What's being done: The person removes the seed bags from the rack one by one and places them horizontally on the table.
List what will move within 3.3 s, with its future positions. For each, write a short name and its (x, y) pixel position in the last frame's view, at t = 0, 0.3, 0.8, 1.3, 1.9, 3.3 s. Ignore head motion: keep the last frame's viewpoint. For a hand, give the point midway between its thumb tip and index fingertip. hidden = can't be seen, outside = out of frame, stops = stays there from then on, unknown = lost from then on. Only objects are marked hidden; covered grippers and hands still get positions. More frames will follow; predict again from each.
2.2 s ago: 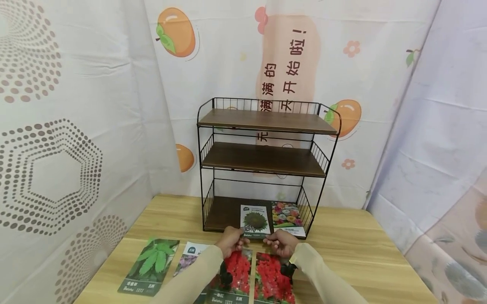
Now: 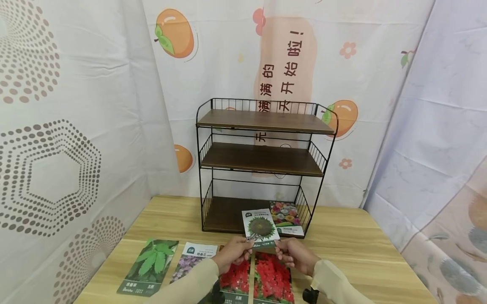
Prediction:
white sunflower seed packet: (260, 227) (262, 228) (266, 233) (271, 236) (277, 243) (293, 256)
left hand: (257, 249) (259, 250) (263, 256) (268, 261) (274, 268) (290, 285)
right hand: (280, 249) (283, 251) (288, 256) (294, 262) (301, 269) (317, 288)

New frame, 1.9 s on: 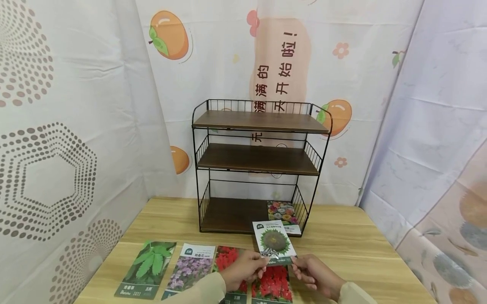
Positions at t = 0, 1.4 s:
white sunflower seed packet: (274, 241) (290, 254)
left hand: (271, 267) (288, 283)
right hand: (298, 267) (314, 285)

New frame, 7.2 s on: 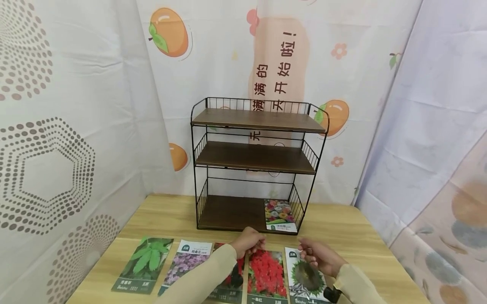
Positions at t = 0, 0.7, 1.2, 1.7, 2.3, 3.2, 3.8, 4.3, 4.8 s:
multicolored flower seed packet: (279, 215) (279, 215) (279, 215) (278, 214) (276, 217) (277, 219) (278, 225) (279, 233) (281, 239)
left hand: (270, 243) (271, 236) (272, 237) (271, 235) (274, 234) (273, 240) (273, 248) (276, 259) (278, 268)
right hand: (303, 247) (297, 231) (296, 231) (295, 234) (293, 238) (293, 239) (296, 248) (301, 257) (303, 264)

